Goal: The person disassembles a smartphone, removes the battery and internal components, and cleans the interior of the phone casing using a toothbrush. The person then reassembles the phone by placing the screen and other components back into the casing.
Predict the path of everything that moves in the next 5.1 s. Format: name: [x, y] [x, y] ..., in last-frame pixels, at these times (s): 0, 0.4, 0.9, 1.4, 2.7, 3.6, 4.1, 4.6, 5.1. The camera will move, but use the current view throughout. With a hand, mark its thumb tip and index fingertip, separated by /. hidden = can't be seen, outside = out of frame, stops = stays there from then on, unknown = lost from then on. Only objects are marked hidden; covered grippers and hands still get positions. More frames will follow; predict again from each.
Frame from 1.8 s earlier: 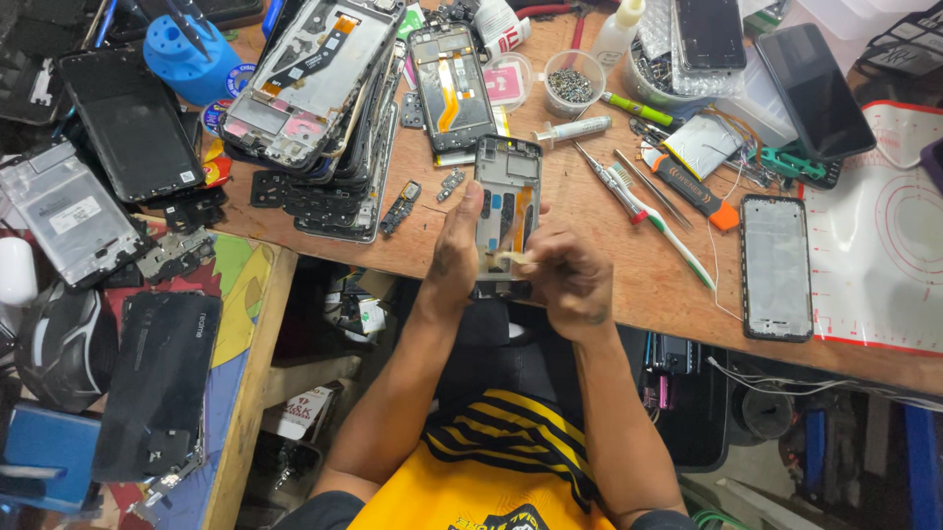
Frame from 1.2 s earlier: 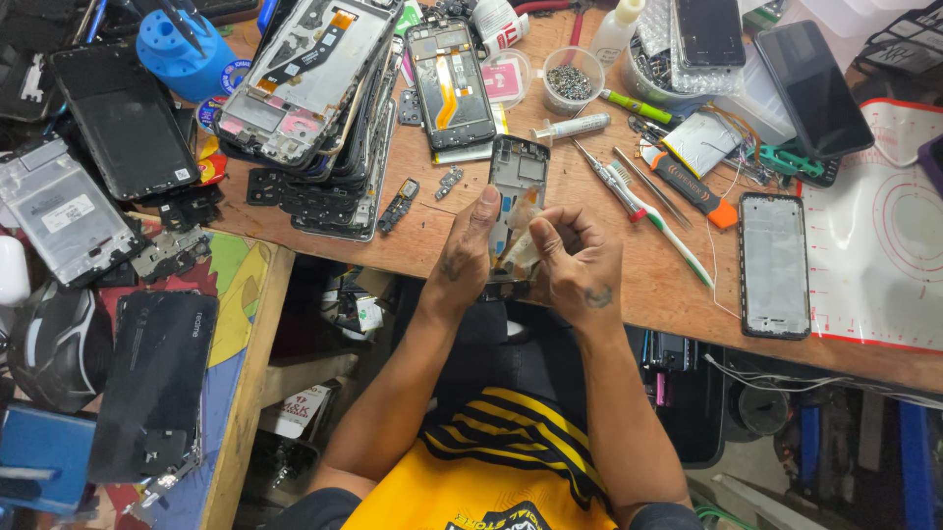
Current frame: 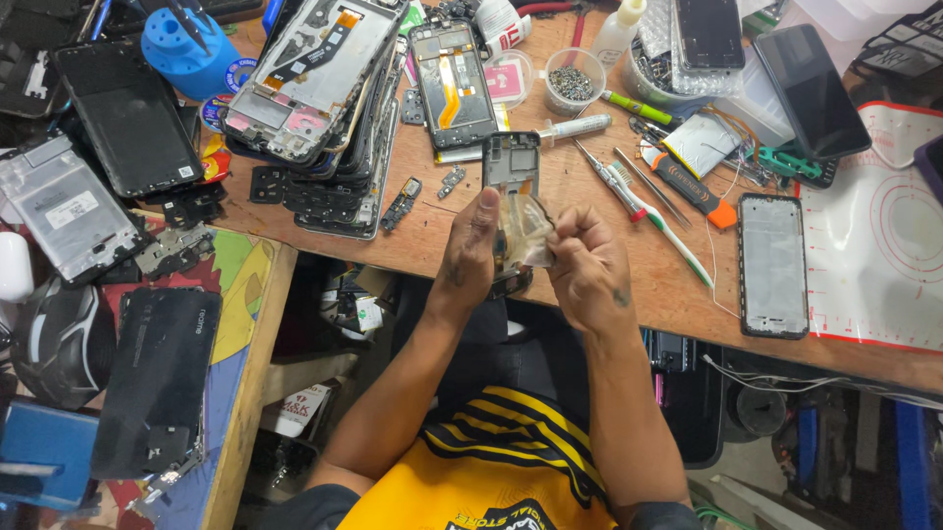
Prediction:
phone mid-frame with display: [510, 209] [505, 217] [513, 219] [516, 219] [532, 191] [550, 206] stops
translucent plastic film: [528, 233] [583, 176] [740, 382] hidden hidden hidden hidden hidden hidden
red-capped precision screwdriver: [610, 180] hidden hidden hidden [614, 173] [621, 181] [668, 219] [635, 243] [613, 258]
black bottom speaker cover: [510, 281] [505, 291] [515, 290] [523, 291] [535, 260] [566, 270] [549, 268] stops
orange flex cable: [525, 194] [521, 233] [532, 231] [535, 230] [549, 205] [565, 216] stops
left hand: [483, 193]/[526, 202] [468, 194]/[527, 194] [469, 199]/[528, 193] [474, 194]/[531, 189] [526, 180]/[536, 169] [544, 221]/[527, 161] [548, 293]/[541, 248] [545, 282]/[540, 258] [545, 280]/[540, 258]
right hand: [554, 243]/[560, 231] [629, 197]/[625, 174] [765, 385]/[766, 378] outside [607, 185]/[613, 172] [624, 209]/[642, 201] [646, 220]/[662, 214] [607, 250]/[669, 198] [586, 265]/[622, 224]

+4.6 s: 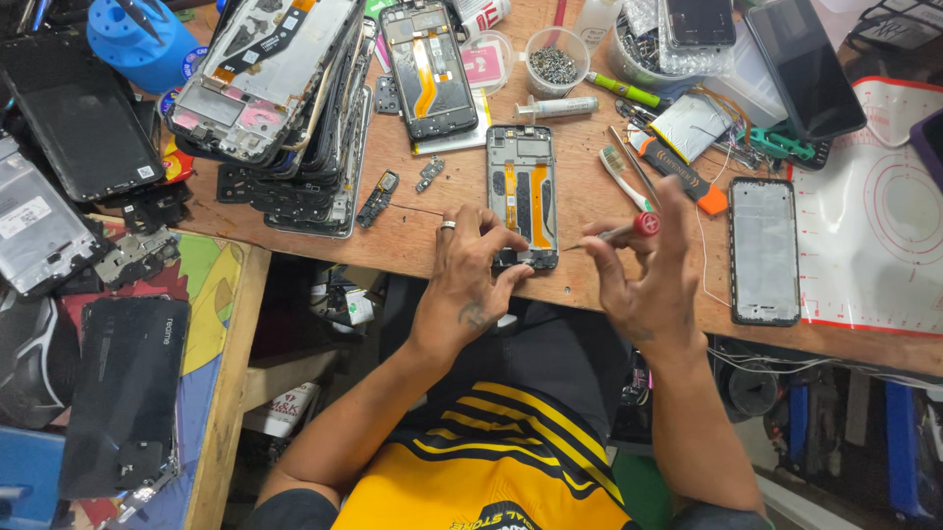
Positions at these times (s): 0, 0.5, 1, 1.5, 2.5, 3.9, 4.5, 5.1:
red-capped precision screwdriver: [616, 234] [594, 250] [589, 252] [577, 266] [583, 247] [593, 246] [601, 247] [658, 241]
left hand: [526, 274]/[521, 249] [526, 273]/[521, 250] [529, 274]/[520, 253] [525, 272]/[517, 249] [533, 274]/[522, 251] [534, 273]/[523, 250] [533, 274]/[524, 248] [542, 233]/[546, 232]
right hand: [589, 241]/[650, 185] [568, 256]/[602, 215] [562, 249]/[592, 214] [566, 261]/[563, 234] [580, 254]/[595, 215] [581, 253]/[604, 208] [580, 253]/[620, 208] [645, 240]/[714, 207]

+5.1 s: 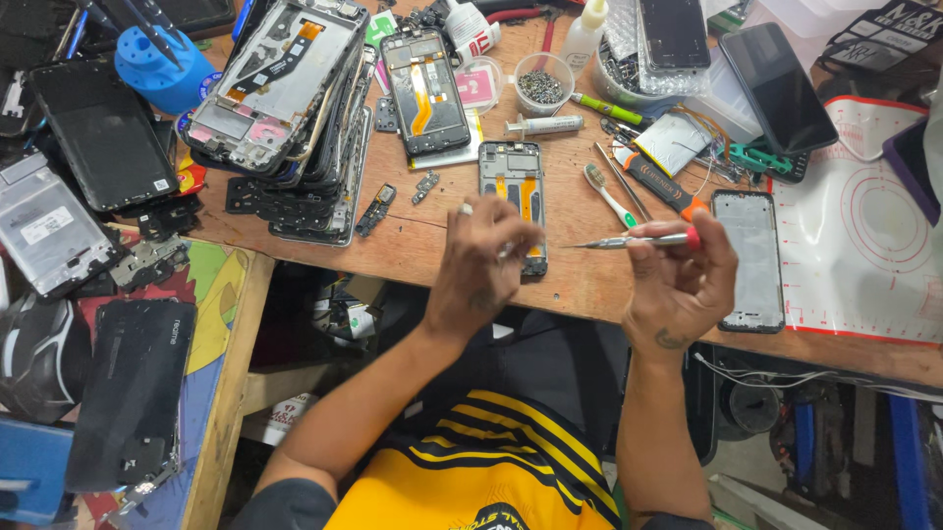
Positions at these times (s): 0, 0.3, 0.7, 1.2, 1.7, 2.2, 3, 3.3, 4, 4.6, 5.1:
red-capped precision screwdriver: [637, 241] [622, 239] [612, 220] [575, 214] stops
black bottom speaker cover: [530, 266] [530, 266] [530, 266] [530, 266] [530, 266] [530, 266] [504, 264] [508, 252] [478, 221] [372, 203] [372, 207]
left hand: [532, 240]/[537, 238] [541, 103]/[547, 97] [499, 111]/[512, 92] [515, 290]/[506, 234] [502, 287]/[499, 246] [503, 284]/[496, 254] [499, 280]/[498, 260] [492, 254]/[492, 248] [425, 246]/[424, 222] [421, 269]/[423, 257] [485, 287]/[476, 249]
right hand: [631, 245]/[695, 212] [616, 237]/[657, 221] [603, 235]/[619, 231] [549, 273]/[550, 246] [517, 278]/[519, 241] [499, 294]/[501, 262] [540, 271]/[530, 241] [546, 262]/[544, 241] [507, 235]/[507, 217] [384, 181]/[379, 158] [544, 248]/[542, 227]

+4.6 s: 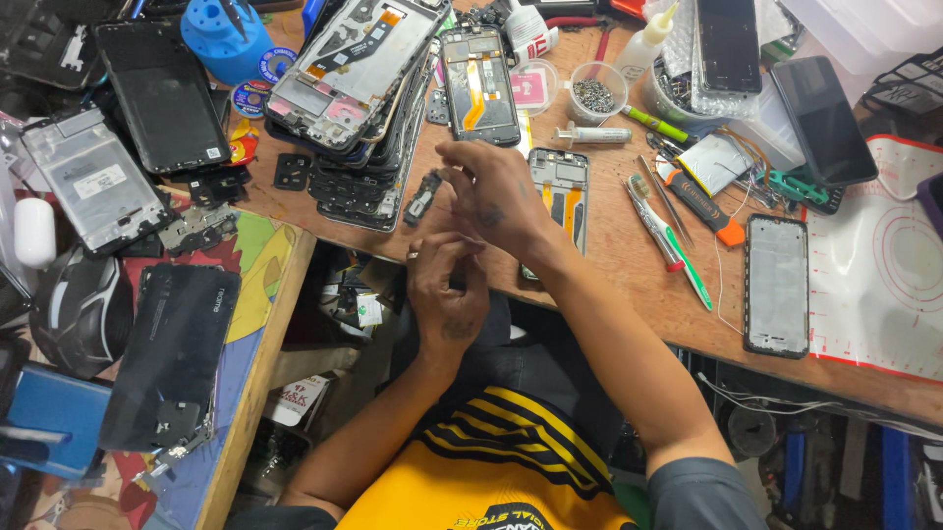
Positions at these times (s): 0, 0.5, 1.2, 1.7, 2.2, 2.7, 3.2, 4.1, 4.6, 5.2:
left hand: [470, 259]/[475, 248] [533, 283]/[529, 245] [544, 281]/[539, 256] [544, 285]/[540, 248] [571, 288]/[565, 254] stops
right hand: [445, 168]/[441, 145] [597, 250]/[596, 230] [584, 272]/[587, 256] [584, 256]/[581, 225] [580, 193]/[585, 186] [586, 201]/[585, 199] [600, 221]/[608, 209] [583, 276]/[589, 259] [570, 283]/[566, 255] [578, 252]/[585, 234]

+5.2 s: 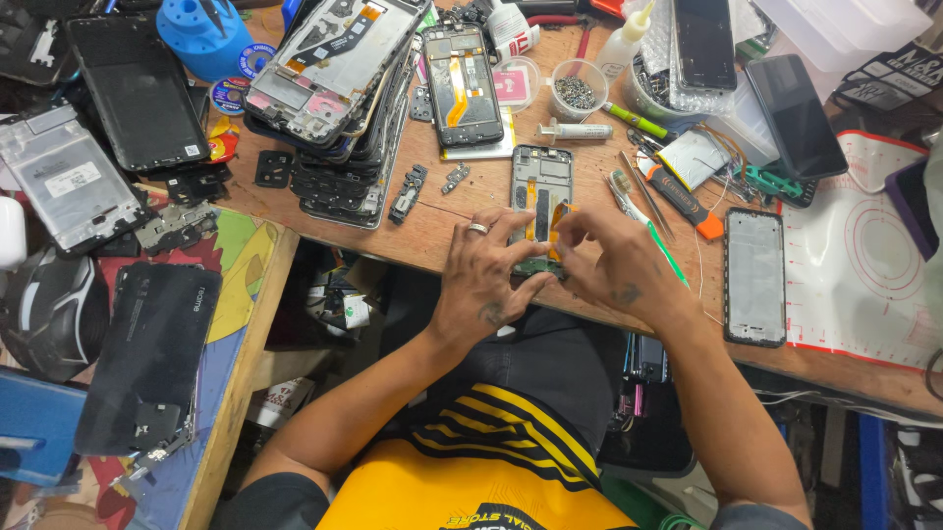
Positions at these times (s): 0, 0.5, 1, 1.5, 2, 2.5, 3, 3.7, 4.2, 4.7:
orange flex cable: [558, 225] [558, 232] [562, 240] [562, 246] [561, 248] [571, 244] [592, 250] [509, 196] [568, 154] hidden
right hand: [561, 247]/[567, 230] [565, 222]/[559, 212] [573, 237]/[581, 230] [579, 243]/[587, 243] [581, 246]/[591, 244] [563, 245]/[565, 226] [572, 248]/[572, 242] [507, 201]/[495, 179] [586, 154]/[582, 139] [767, 163]/[775, 147]

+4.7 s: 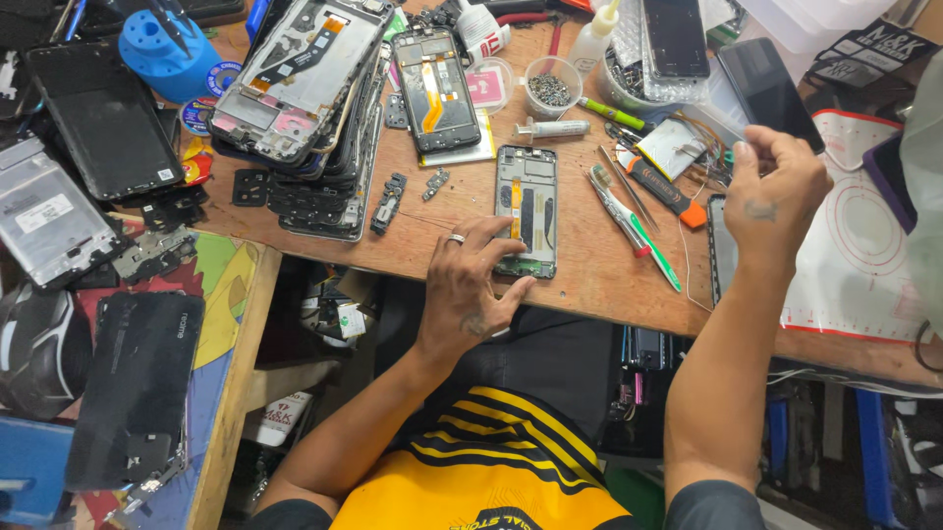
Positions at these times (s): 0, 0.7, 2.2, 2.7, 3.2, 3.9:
small green circuit board: [525, 266] [525, 266] [530, 265] [539, 258] [547, 259] [537, 258]
left hand: [528, 285]/[517, 252] [516, 286]/[510, 222] [530, 276]/[517, 248] [534, 253]/[527, 250] [525, 270]/[537, 261] [527, 260]/[523, 253]
right hand: [742, 151]/[749, 135] [534, 285]/[541, 256] [567, 282]/[572, 237] [560, 270]/[564, 239] [576, 267]/[575, 243] [562, 271]/[559, 245]

